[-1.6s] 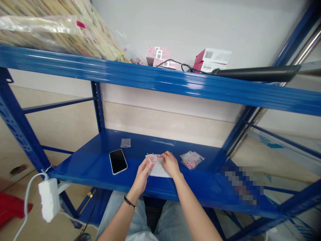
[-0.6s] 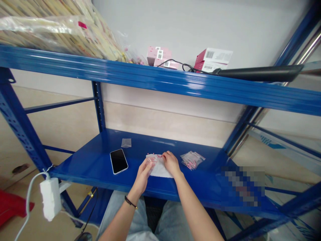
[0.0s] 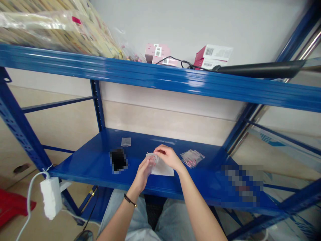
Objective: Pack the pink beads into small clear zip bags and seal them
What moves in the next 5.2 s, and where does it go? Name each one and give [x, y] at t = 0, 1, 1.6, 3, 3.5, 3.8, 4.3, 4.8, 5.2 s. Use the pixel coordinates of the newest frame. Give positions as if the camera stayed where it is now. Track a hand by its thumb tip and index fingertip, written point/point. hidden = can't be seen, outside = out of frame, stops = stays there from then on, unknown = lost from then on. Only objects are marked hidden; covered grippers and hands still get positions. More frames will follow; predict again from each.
small clear zip bag with pink beads: [152, 161] [150, 162] [147, 162] [149, 162] [151, 165] [156, 184] [155, 194] [153, 190] [149, 185]
left hand: [150, 159]/[154, 158] [143, 158]/[152, 157] [140, 157]/[149, 156] [144, 158]/[152, 157] [149, 160]/[156, 161] [156, 178]/[156, 182] [153, 188]/[154, 194] [153, 183]/[152, 189] [148, 177]/[145, 183]
right hand: [156, 152]/[154, 154] [161, 156]/[155, 154] [163, 154]/[159, 151] [155, 150]/[153, 146] [157, 165]/[154, 167] [161, 181]/[161, 184] [164, 189]/[163, 194] [170, 168]/[168, 168] [168, 155]/[166, 156]

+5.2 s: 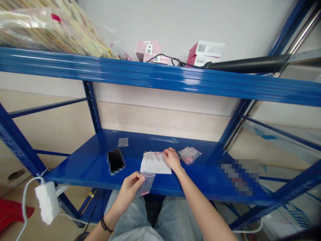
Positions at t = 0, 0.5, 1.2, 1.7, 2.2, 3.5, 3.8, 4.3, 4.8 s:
small clear zip bag with pink beads: [146, 183] [145, 182] [146, 185] [150, 201] [155, 193] [154, 207] [157, 202] [189, 154] [190, 153]
left hand: [145, 176]/[143, 182] [144, 173]/[141, 180] [147, 179]/[144, 184] [152, 188]/[153, 191] [151, 187]/[151, 192] [154, 195]/[151, 203] [154, 194]/[150, 201] [128, 147]/[130, 150] [125, 141]/[125, 144]
right hand: [166, 153]/[164, 154] [164, 152]/[163, 154] [154, 180]/[150, 178] [159, 195]/[159, 201] [159, 186]/[158, 181] [157, 195]/[161, 203] [160, 193]/[166, 200] [195, 148]/[194, 150] [197, 149]/[197, 149]

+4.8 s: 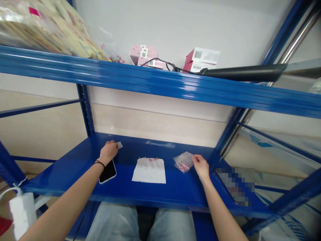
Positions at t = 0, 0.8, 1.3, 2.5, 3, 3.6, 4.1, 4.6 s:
small clear zip bag with pink beads: [186, 160] [188, 168] stops
small clear zip bag: [119, 145] [145, 208] [135, 204] [135, 213] [137, 170] stops
left hand: [118, 146]/[118, 150] [142, 207]/[152, 199] [142, 209]/[151, 199] [141, 225]/[146, 198] [142, 167]/[143, 159] [144, 167]/[146, 161] [145, 167]/[147, 161] [143, 166]/[145, 161]
right hand: [193, 156]/[193, 156] [186, 180]/[183, 177] [148, 227]/[138, 216] [157, 221]/[145, 214] [153, 160]/[149, 161] [152, 160]/[150, 162] [152, 156]/[149, 159] [147, 154]/[144, 155]

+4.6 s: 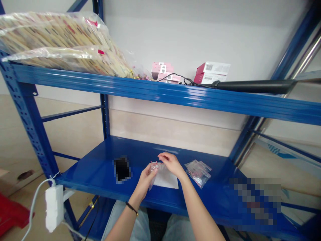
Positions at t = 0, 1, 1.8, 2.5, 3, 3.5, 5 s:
small clear zip bag: [154, 171] [149, 169] [146, 168] [144, 169] [146, 169] [145, 168] [152, 172]
left hand: [157, 168]/[159, 164] [149, 164]/[152, 162] [144, 162]/[149, 161] [140, 161]/[146, 161] [144, 162]/[147, 161] [144, 162]/[148, 161] [153, 166]/[156, 164]
right hand: [160, 157]/[157, 158] [161, 163]/[159, 165] [158, 154]/[154, 155] [156, 159]/[153, 160] [153, 160]/[150, 161] [153, 161]/[150, 163] [153, 164]/[150, 168]

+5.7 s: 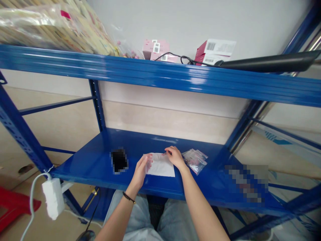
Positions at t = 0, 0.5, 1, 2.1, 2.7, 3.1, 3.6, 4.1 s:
small clear zip bag: [148, 161] [147, 162] [147, 161] [154, 211] [154, 214] [157, 216] [160, 222] [161, 229]
left hand: [148, 156]/[152, 156] [147, 156]/[152, 156] [146, 156]/[152, 156] [155, 197]/[152, 210] [152, 195]/[151, 204] [155, 194]/[153, 205] [159, 199]/[158, 208] [161, 204]/[160, 213]
right hand: [168, 152]/[164, 151] [168, 154]/[164, 152] [162, 149]/[160, 149] [163, 202]/[161, 194] [163, 201]/[165, 205] [166, 198]/[167, 204] [163, 201]/[163, 208] [161, 204]/[163, 212]

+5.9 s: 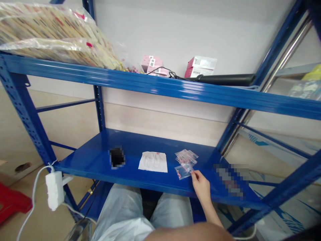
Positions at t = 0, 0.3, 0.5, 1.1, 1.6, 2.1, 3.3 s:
small clear zip bag with pink beads: [188, 161] [188, 161] [188, 161] [189, 159] [148, 176] [150, 180] [147, 196]
right hand: [192, 172]/[192, 175] [191, 173]/[192, 178] [191, 173]/[193, 173] [196, 154]/[195, 156] [155, 181]/[155, 187] [153, 184]/[153, 189] [155, 195]/[154, 198]

